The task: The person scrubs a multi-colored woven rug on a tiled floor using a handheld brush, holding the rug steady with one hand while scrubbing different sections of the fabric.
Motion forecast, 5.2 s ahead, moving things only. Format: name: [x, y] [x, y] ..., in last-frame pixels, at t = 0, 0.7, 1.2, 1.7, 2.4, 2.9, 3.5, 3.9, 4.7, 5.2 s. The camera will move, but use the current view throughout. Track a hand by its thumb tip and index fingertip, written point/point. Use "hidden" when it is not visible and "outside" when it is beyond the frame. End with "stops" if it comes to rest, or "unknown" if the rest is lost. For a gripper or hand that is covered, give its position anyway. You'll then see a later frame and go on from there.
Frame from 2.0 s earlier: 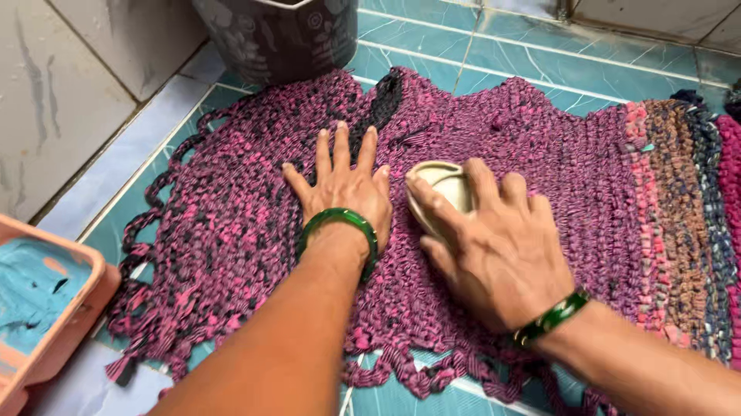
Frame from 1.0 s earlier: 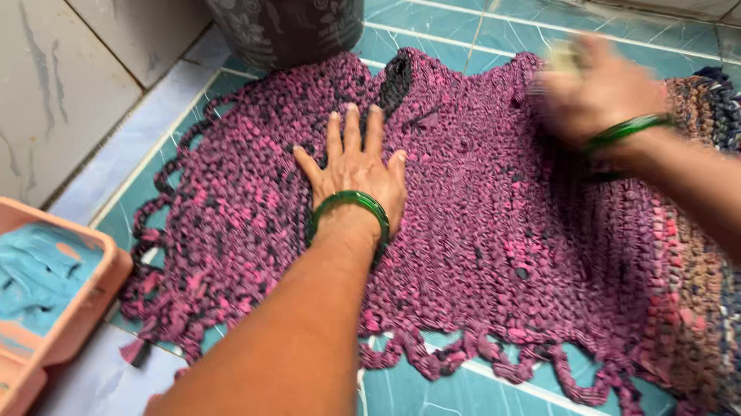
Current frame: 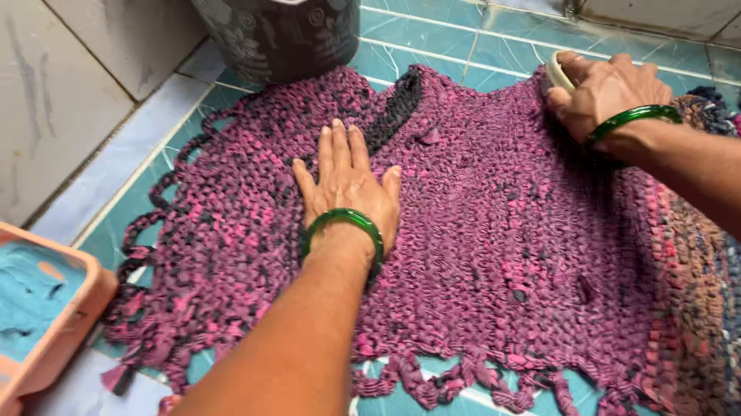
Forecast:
cream oval scrub brush: [563, 76] [531, 40] [595, 78] [623, 92] [562, 147] [649, 115] [631, 96] [466, 131] [670, 83] [616, 108]
multi-colored woven rug: [558, 229] [555, 220] [555, 227] [557, 230] [471, 224] [459, 230] [468, 236] [459, 237] [463, 228] [458, 227]
left hand: [395, 166]/[349, 122] [392, 162]/[350, 119] [393, 161]/[361, 118] [394, 165]/[366, 118] [304, 159]/[280, 121] [420, 174]/[384, 127] [434, 190]/[391, 134] [429, 190]/[389, 131] [415, 174]/[383, 124] [406, 175]/[375, 128]
right hand: [545, 86]/[561, 53] [509, 48]/[525, 20] [571, 82]/[593, 60] [613, 116]/[646, 89] [530, 179]/[554, 117] [627, 135]/[653, 104] [601, 112]/[626, 73] [462, 173]/[467, 134] [595, 129]/[619, 95] [557, 153]/[578, 111]

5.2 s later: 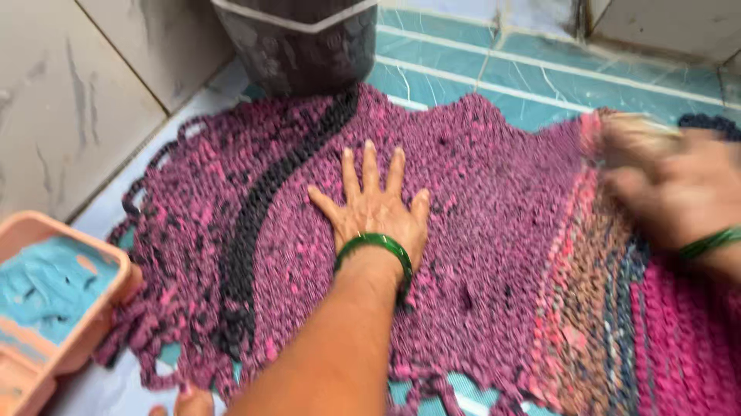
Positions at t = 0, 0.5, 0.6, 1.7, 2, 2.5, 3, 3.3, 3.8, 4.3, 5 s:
cream oval scrub brush: [637, 141] [499, 130] [485, 130] [587, 154] outside [700, 156] [557, 170] [667, 137] [635, 121] [583, 109] [575, 110]
multi-colored woven rug: [470, 247] [465, 247] [471, 249] [446, 251] [454, 257] [453, 252] [461, 256] [467, 258] [476, 259] [477, 255] [482, 256]
left hand: [423, 193]/[396, 147] [423, 200]/[395, 155] [425, 198]/[397, 152] [539, 203]/[512, 146] [540, 206]/[512, 144] [502, 189]/[486, 144] [467, 195]/[449, 150] [470, 197]/[450, 154] [428, 196]/[404, 148] [399, 188]/[378, 145] [363, 195]/[344, 150]
right hand: [575, 182]/[598, 141] [488, 141]/[508, 124] [480, 135]/[497, 100] [615, 168]/[646, 131] [702, 154]/[724, 130] [680, 169]/[694, 136] [534, 205]/[542, 153] [648, 132]/[669, 102] [605, 125]/[619, 90] [561, 122]/[581, 102] [557, 114]/[572, 93]

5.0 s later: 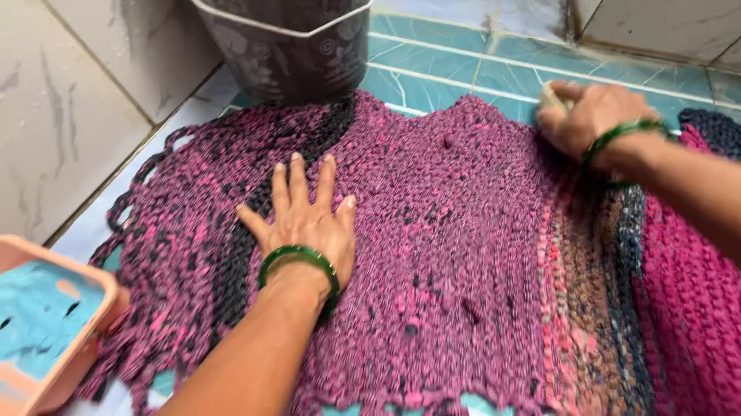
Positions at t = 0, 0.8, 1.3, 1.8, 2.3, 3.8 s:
cream oval scrub brush: [555, 104] [397, 165] [479, 127] [564, 109] [526, 112] [309, 132]
multi-colored woven rug: [470, 254] [462, 250] [454, 250] [465, 248] [468, 259] [460, 248]
left hand: [347, 199]/[325, 153] [332, 194]/[309, 151] [329, 196]/[306, 155] [339, 197]/[311, 156] [343, 205]/[315, 162] [342, 203]/[286, 157]
right hand: [537, 108]/[551, 87] [391, 190]/[399, 161] [481, 137]/[497, 169] [544, 106]/[562, 74] [513, 113]/[524, 79] [321, 166]/[314, 126]

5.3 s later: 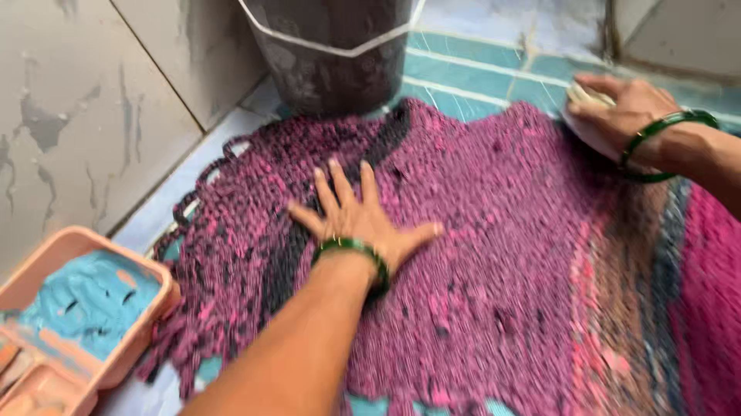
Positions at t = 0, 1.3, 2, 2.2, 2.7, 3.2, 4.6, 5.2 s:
cream oval scrub brush: [592, 109] [700, 145] [685, 154] [667, 164] [709, 119] outside [589, 165] [530, 172]
multi-colored woven rug: [507, 261] [507, 278] [484, 283] [488, 283] [489, 289] [497, 295] [474, 284] [486, 287]
left hand: [435, 231]/[358, 166] [533, 219]/[469, 151] [491, 189]/[414, 157] [700, 291]/[594, 195] [704, 312]/[592, 194] [728, 323]/[610, 197] [494, 220]/[473, 174] [476, 232]/[448, 175]
right hand: [564, 114]/[577, 88] [671, 157]/[690, 109] [663, 174]/[675, 123] [656, 170]/[667, 144] [682, 136]/[693, 104] [715, 135]/[734, 115] [578, 184]/[605, 179] [530, 192]/[549, 184]

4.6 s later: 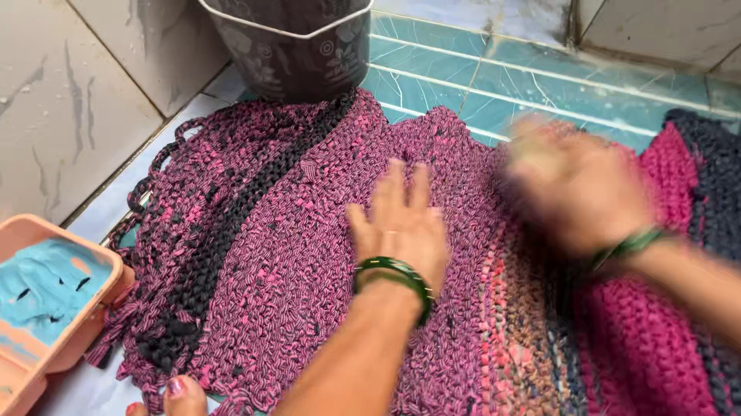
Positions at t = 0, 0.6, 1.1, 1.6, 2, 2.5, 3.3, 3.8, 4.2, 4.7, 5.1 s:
cream oval scrub brush: [537, 156] [481, 162] [514, 87] [488, 95] [400, 166] [365, 201] [383, 116] [362, 143] [358, 185] [426, 119] [482, 98]
multi-colored woven rug: [421, 273] [432, 276] [430, 270] [437, 256] [446, 253] [453, 255] [468, 249] [462, 245] [456, 255] [461, 251] [468, 257]
left hand: [440, 211]/[423, 165] [422, 222]/[398, 167] [414, 214]/[375, 169] [377, 200]/[349, 154] [344, 197]/[325, 149] [332, 198]/[327, 149] [335, 199]/[329, 148] [335, 197]/[330, 149] [338, 197]/[325, 148] [361, 204]/[337, 148] [372, 220]/[347, 154]
right hand: [524, 174]/[555, 169] [479, 182]/[502, 175] [496, 91]/[510, 58] [463, 99]/[474, 71] [399, 210]/[391, 163] [371, 235]/[368, 188] [372, 138]/[377, 105] [356, 168]/[359, 135] [351, 214]/[354, 174] [416, 130]/[439, 91] [479, 109]/[481, 75]

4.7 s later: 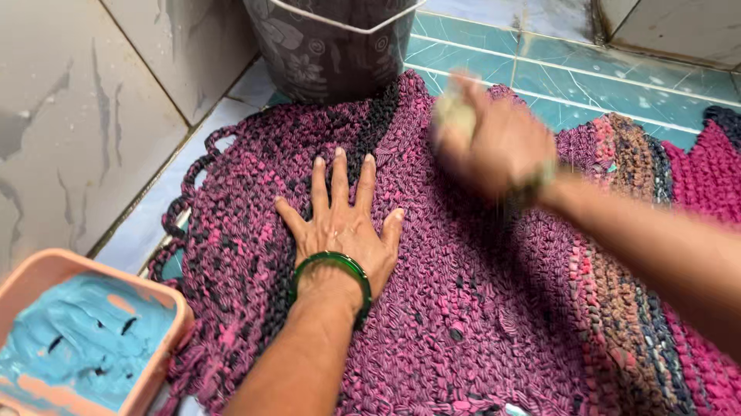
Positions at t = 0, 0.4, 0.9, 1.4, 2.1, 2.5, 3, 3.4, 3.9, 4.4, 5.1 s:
cream oval scrub brush: [454, 118] [509, 96] [506, 136] [501, 237] [533, 189] [531, 190] [570, 105] [527, 132] [516, 240] [506, 172] [482, 138]
multi-colored woven rug: [507, 257] [514, 262] [508, 244] [510, 246] [502, 242] [500, 243] [496, 241] [499, 238] [499, 248] [495, 240] [492, 231]
left hand: [396, 209]/[366, 151] [409, 227]/[377, 156] [451, 211]/[393, 153] [439, 214]/[394, 160] [440, 216]/[397, 164] [442, 214]/[398, 162] [440, 214]/[396, 164] [443, 214]/[399, 163] [435, 210]/[397, 164] [460, 215]/[398, 159] [433, 183]/[399, 133]
right hand: [446, 129]/[466, 89] [509, 107]/[507, 72] [502, 169]/[501, 137] [495, 286]/[472, 218] [525, 228]/[561, 192] [517, 229]/[528, 188] [552, 118]/[560, 79] [511, 165]/[510, 122] [515, 299]/[506, 229] [500, 198]/[500, 155] [473, 170]/[474, 122]

